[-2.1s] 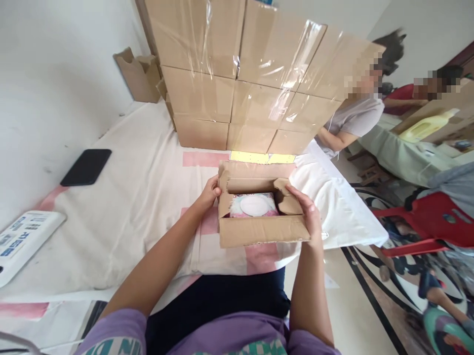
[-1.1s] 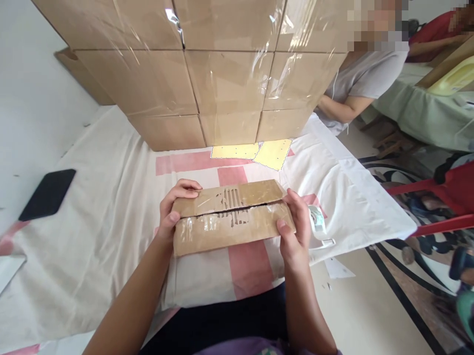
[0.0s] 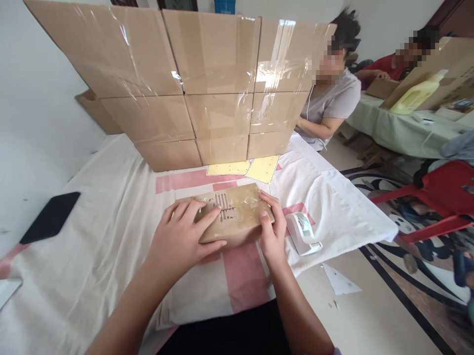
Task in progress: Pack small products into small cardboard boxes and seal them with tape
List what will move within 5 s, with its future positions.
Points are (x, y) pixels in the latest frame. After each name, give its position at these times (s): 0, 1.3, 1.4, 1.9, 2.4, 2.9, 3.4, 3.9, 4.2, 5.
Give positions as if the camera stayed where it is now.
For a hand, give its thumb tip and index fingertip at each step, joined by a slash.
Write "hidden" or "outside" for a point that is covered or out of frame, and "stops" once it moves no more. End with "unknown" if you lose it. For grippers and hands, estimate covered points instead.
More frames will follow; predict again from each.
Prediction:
small cardboard box with black print on its flaps: (230, 217) (218, 219) stops
left hand: (221, 236)/(218, 211) (313, 258)/(312, 211) (317, 257)/(310, 207) (317, 255)/(311, 210) (316, 254)/(312, 211) stops
right hand: (264, 211)/(261, 196) (315, 226)/(310, 237) (317, 227)/(312, 237) (319, 228)/(315, 236) (324, 244)/(322, 255) (338, 251)/(328, 244) (337, 261)/(314, 249) (335, 266)/(317, 248) (336, 265)/(318, 248) (335, 262)/(318, 246)

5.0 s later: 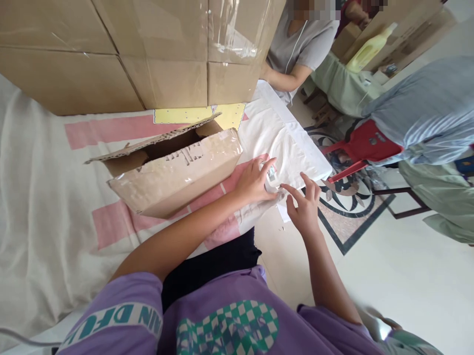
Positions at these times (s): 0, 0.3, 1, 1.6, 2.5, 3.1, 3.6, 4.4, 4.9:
right hand: (290, 198)/(280, 187) (289, 197)/(278, 187) (295, 194)/(286, 197) (278, 187)/(280, 201) (279, 192)/(277, 189) (280, 182)/(279, 196) (285, 188)/(284, 198) (281, 192)/(292, 198) (278, 190)/(292, 192)

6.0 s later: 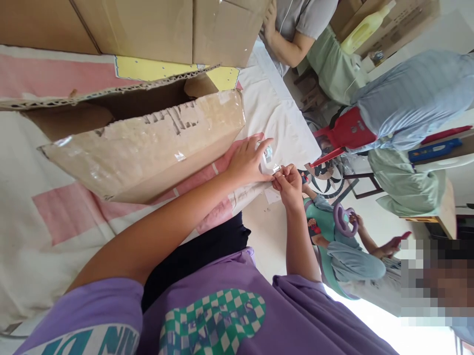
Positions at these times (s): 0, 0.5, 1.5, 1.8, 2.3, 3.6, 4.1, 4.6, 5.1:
small cardboard box with black print on its flaps: (144, 138) (144, 138) (144, 138) (144, 138) (144, 138) (175, 132) (174, 136) (166, 132) (189, 125)
left hand: (269, 176)/(273, 140) (269, 177)/(273, 140) (268, 173)/(278, 173) (270, 164)/(280, 159) (221, 206)/(216, 209) (72, 118)/(76, 140) (91, 126)/(83, 92) (100, 136)/(111, 106) outside/(72, 36)
right hand: (275, 172)/(287, 176) (276, 173)/(287, 177) (272, 175)/(284, 181) (280, 180)/(290, 188) (231, 210)/(241, 218) (133, 111)/(121, 82) (135, 110)/(125, 80) (216, 140)/(224, 56) (230, 152)/(270, 74)

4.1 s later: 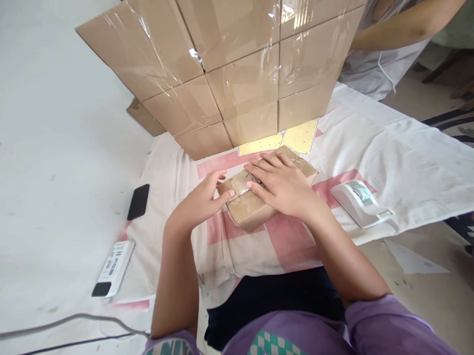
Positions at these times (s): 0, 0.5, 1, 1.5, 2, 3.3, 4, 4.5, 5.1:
small cardboard box with black print on its flaps: (265, 189) (260, 189) (274, 186) (383, 103) (358, 100) stops
small cardboard box with notched side flaps: hidden hidden hidden hidden (159, 121) (152, 124) (137, 130) (91, 162) (220, 167)
white snack packet with red-brown pictures: hidden hidden hidden hidden hidden (174, 123) (156, 122) (134, 149) (252, 188)
left hand: (233, 192)/(231, 176) (235, 195)/(238, 178) (215, 154)/(229, 153) (204, 163)/(203, 169) (191, 161)/(195, 159) (172, 139)/(152, 137) (161, 141)/(135, 140) (136, 180)/(82, 181) (220, 203)/(191, 175)
right hand: (249, 182)/(245, 167) (292, 194)/(296, 140) (306, 201)/(339, 136) (370, 112)/(457, 74) (262, 131)/(269, 133) (176, 137)/(174, 122) (159, 134)/(160, 135) (140, 178)/(125, 170) (252, 218)/(231, 202)

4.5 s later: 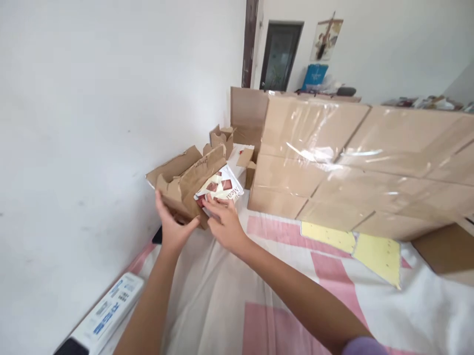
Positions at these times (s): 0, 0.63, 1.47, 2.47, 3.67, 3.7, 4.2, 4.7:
small cardboard box with notched side flaps: (185, 185) (324, 276) (327, 299) (323, 293) (338, 309) (338, 311) (346, 317) (331, 307)
white snack packet with red-brown pictures: (221, 187) (352, 330) outside outside (344, 330) (335, 336) hidden hidden
left hand: (201, 216)/(156, 192) (310, 334)/(269, 253) (298, 347)/(265, 258) (298, 346)/(267, 258) outside/(280, 266) outside/(281, 267) outside/(287, 277) (289, 307)/(287, 270)
right hand: (209, 220)/(199, 201) outside/(317, 335) outside outside (354, 332)/(353, 347) (346, 335)/(345, 352) outside/(453, 325) outside/(447, 316)

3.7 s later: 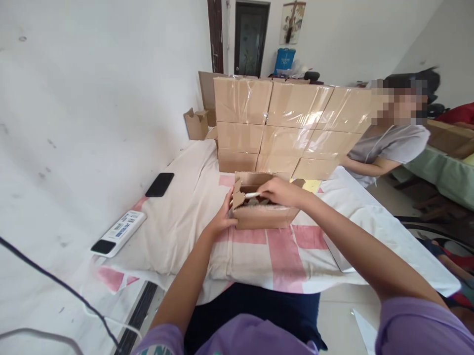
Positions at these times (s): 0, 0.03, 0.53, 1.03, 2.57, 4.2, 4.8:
left hand: (243, 222)/(232, 186) (243, 222)/(233, 186) (243, 222)/(236, 189) (236, 202)/(236, 187) (254, 208)/(254, 201) (253, 208)/(252, 204) (337, 263)/(356, 245)
right hand: (259, 195)/(260, 204) (258, 200)/(258, 209) (329, 202)/(305, 188) (299, 204)/(307, 188) unknown

